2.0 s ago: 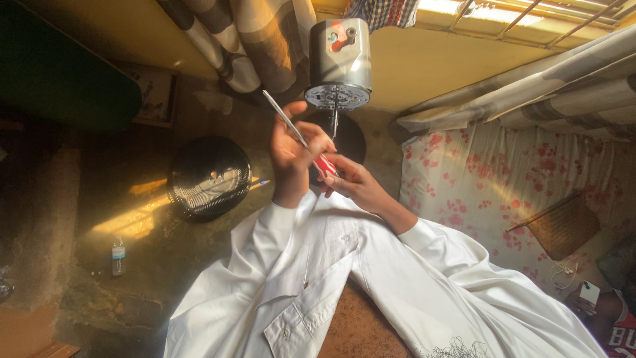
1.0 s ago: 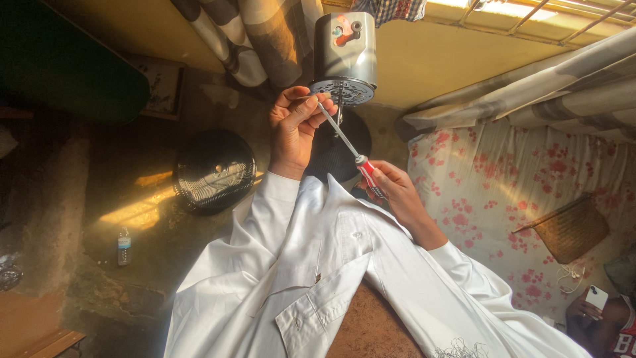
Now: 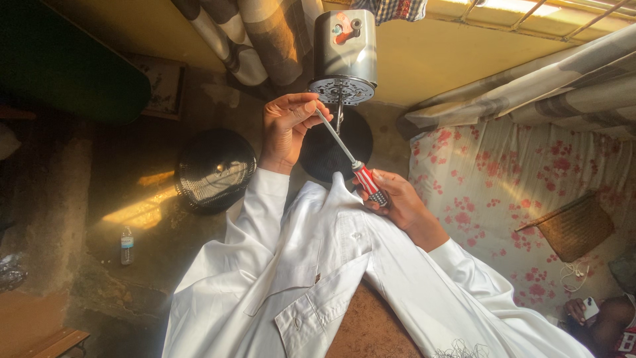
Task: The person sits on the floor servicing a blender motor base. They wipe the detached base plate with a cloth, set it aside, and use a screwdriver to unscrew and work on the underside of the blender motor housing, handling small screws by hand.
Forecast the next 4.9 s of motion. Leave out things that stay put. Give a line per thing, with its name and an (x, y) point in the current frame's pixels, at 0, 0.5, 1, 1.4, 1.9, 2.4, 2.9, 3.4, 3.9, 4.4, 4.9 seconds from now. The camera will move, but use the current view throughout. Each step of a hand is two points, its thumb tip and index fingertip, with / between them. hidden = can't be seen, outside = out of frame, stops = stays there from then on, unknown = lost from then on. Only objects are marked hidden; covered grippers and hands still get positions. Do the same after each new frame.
screwdriver with red striped handle: (353, 159) (353, 159) (354, 155) (358, 155) (365, 156) (379, 168) (375, 162) (373, 159) (370, 160) (368, 160) (366, 152)
silver motor housing: (344, 56) (344, 56) (344, 56) (344, 56) (344, 56) (356, 61) (358, 61) (357, 62) (356, 62) (353, 60) (353, 50)
left hand: (311, 105)/(314, 97) (311, 102)/(319, 105) (318, 102)/(325, 103) (330, 104)/(338, 102) (325, 100)/(328, 94) (329, 94)/(325, 83) (330, 95)/(326, 85) (331, 97)/(327, 88) (329, 97)/(327, 88) (327, 96)/(324, 86) (316, 100)/(306, 78)
right hand: (376, 172)/(359, 183) (375, 173)/(358, 182) (367, 175)/(357, 171) (367, 179)/(359, 167) (374, 184)/(366, 168) (386, 192)/(381, 180) (380, 184)/(373, 176) (378, 182)/(369, 176) (375, 182)/(364, 179) (371, 184)/(360, 178) (376, 171)/(361, 172)

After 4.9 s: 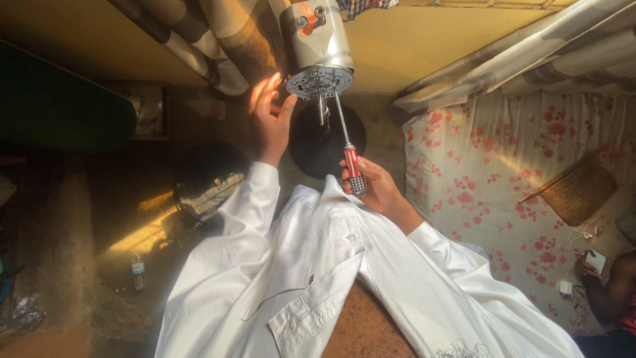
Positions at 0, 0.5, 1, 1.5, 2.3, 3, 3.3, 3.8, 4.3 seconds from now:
screwdriver with red striped handle: (348, 143) (347, 142) (346, 136) (345, 140) (350, 139) (358, 140) (369, 139) (365, 135) (360, 139)
left hand: (291, 101)/(278, 81) (336, 134)/(355, 138) (340, 130)/(353, 135) (348, 124)/(354, 133) (348, 124)/(355, 131) (328, 98)/(335, 101) (335, 98)/(343, 105) (333, 96)/(340, 104) (333, 96)/(342, 97)
right hand: (360, 160)/(346, 164) (358, 157)/(349, 165) (359, 154)/(344, 167) (356, 155)/(347, 167) (358, 151)/(351, 163) (362, 156)/(359, 153) (367, 165)/(376, 142) (381, 147)/(367, 149) (375, 156)/(364, 158)

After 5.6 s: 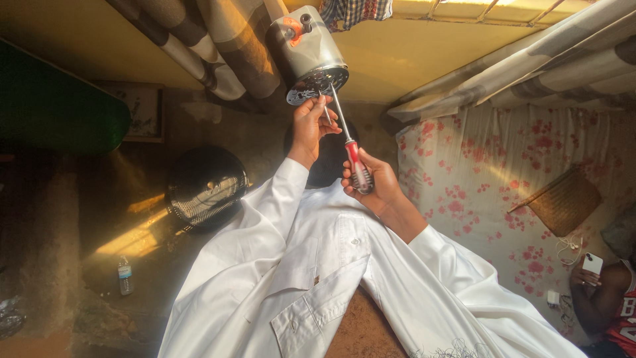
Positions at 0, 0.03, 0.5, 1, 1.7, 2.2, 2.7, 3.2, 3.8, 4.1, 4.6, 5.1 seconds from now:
screwdriver with red striped handle: (348, 137) (348, 136) (351, 144) (354, 153) (347, 142) (346, 139) (345, 136) (344, 135) (347, 138) (349, 138) (350, 139) (357, 134)
silver motor housing: (309, 55) (309, 55) (303, 56) (298, 66) stops
left hand: (321, 98)/(331, 101) (320, 97)/(330, 101) (312, 98)/(323, 100) (302, 120)/(322, 116) (300, 101)/(324, 92) (303, 114)/(326, 109) (344, 126)/(348, 131) (343, 133)/(352, 134) (347, 131)/(351, 133) (338, 126)/(340, 120) (316, 104)/(324, 103) (317, 110)/(331, 106)
right hand: (364, 150)/(351, 166) (365, 149)/(349, 165) (368, 156)/(348, 169) (368, 168)/(355, 173) (363, 155)/(350, 164) (364, 155)/(344, 160) (358, 159)/(362, 150) (365, 159)/(358, 152) (355, 164)/(365, 147) (358, 161)/(368, 144) (366, 158)/(353, 144) (365, 162)/(371, 136)

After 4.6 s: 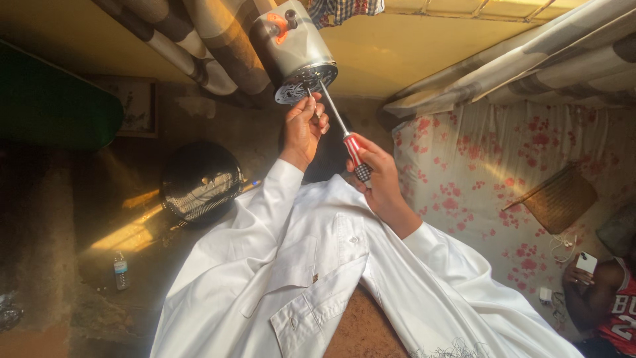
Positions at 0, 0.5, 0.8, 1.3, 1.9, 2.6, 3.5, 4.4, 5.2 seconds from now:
screwdriver with red striped handle: (346, 133) (352, 128) (348, 128) (352, 131) (320, 153) (288, 124) (289, 89) stops
left hand: (310, 98)/(319, 96) (312, 103)/(326, 100) (349, 128)/(354, 135) (353, 126)/(360, 120) (323, 145)/(328, 141) (294, 117)/(293, 105) (301, 79)/(292, 77) (303, 76)/(296, 73) (303, 78)/(298, 74)
right hand: (362, 153)/(348, 139) (360, 157)/(366, 130) (354, 161)/(360, 138) (364, 159)/(374, 144) (345, 93)/(340, 96) (329, 74)/(325, 76) (326, 75)/(333, 81) (331, 74)/(329, 76) (333, 74)/(328, 77)

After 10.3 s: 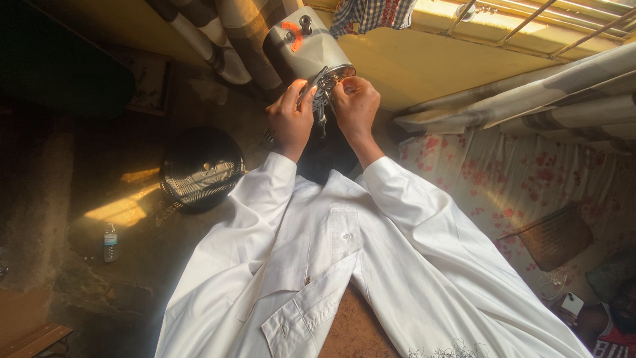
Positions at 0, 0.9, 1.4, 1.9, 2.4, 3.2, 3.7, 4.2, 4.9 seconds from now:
screwdriver with red striped handle: (299, 99) (300, 105) (298, 106) (302, 106) (314, 136) (316, 118) (306, 140) (300, 139) (351, 165)
silver motor housing: (308, 53) (306, 57) (305, 56) (310, 61) stops
left hand: (313, 89)/(305, 83) (310, 93)/(304, 86) (310, 94)/(303, 86) (312, 97)/(306, 89) (328, 125)/(324, 131) (323, 103)/(325, 114) (323, 128)/(329, 136) (316, 123)/(318, 131) (286, 101)/(296, 107)
right hand: (341, 84)/(344, 83) (342, 88)/(335, 91) (340, 88)/(338, 91) (343, 85)/(338, 92) (339, 90)/(334, 92) (344, 93)/(339, 98) (334, 132)/(339, 131) (322, 141)/(331, 128) (361, 186)/(360, 168)

